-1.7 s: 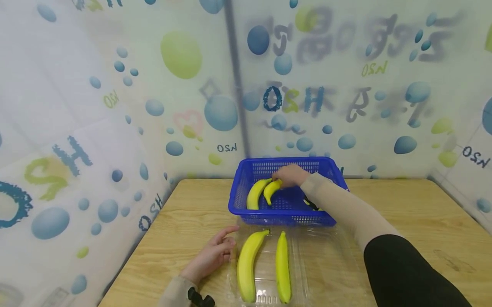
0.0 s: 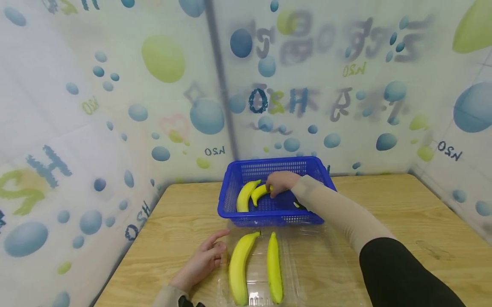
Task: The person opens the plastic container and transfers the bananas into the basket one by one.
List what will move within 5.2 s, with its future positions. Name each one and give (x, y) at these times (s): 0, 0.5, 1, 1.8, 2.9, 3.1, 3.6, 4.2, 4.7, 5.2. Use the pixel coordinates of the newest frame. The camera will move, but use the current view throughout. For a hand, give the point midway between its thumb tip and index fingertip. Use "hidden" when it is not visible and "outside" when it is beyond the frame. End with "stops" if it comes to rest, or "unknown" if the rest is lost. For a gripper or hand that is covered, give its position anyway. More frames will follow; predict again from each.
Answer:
right hand: (266, 196) (266, 195) (264, 193) (247, 194) (237, 267) (238, 271) (237, 269) (233, 266) stops

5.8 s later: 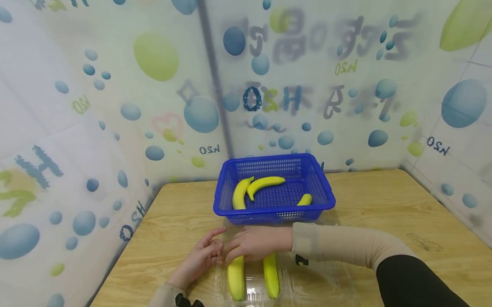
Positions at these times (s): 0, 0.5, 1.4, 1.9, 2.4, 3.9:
large yellow banana: (235, 267) (234, 265) (234, 264) (231, 265) (232, 265) (238, 232)
right hand: (230, 261) (229, 260) (230, 259) (228, 262) (230, 260) (236, 226)

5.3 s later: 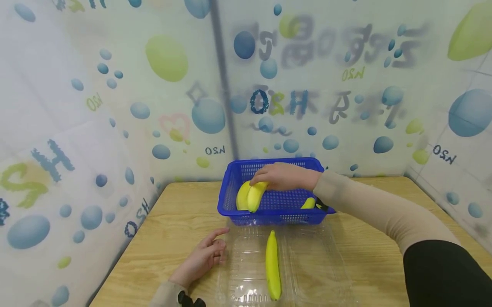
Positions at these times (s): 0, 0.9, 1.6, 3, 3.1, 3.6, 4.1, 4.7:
large yellow banana: (258, 188) (260, 189) (263, 192) (262, 198) (262, 197) (263, 196) (267, 193) (267, 193)
right hand: (255, 189) (255, 189) (257, 192) (255, 201) (256, 200) (259, 197) (258, 182) (251, 228)

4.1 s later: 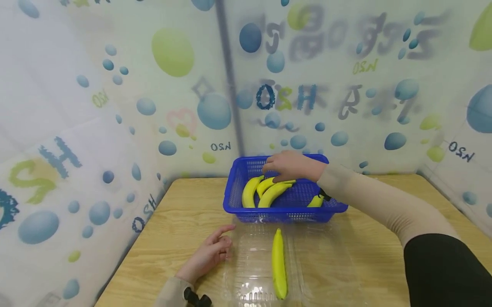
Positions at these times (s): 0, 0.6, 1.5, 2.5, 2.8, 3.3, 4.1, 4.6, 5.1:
slim greenish-yellow banana: (278, 263) (278, 263) (277, 266) (270, 265) (269, 264) (267, 257) (263, 243) (264, 218) (269, 195)
right hand: (264, 180) (256, 226) (268, 264) (265, 266) (264, 264) (261, 258) (257, 245) (260, 223) (264, 199)

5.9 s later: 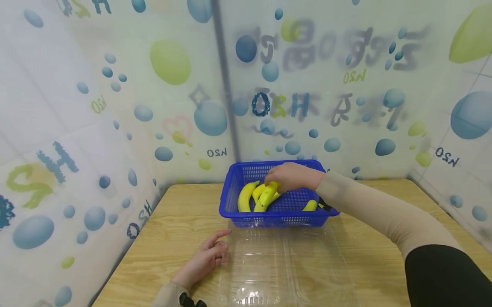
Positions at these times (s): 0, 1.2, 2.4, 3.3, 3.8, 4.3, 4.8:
slim greenish-yellow banana: (270, 191) (276, 197) (280, 202) (286, 200) stops
right hand: (268, 190) (274, 197) (276, 206) (284, 183) (301, 175) (314, 180) (314, 182)

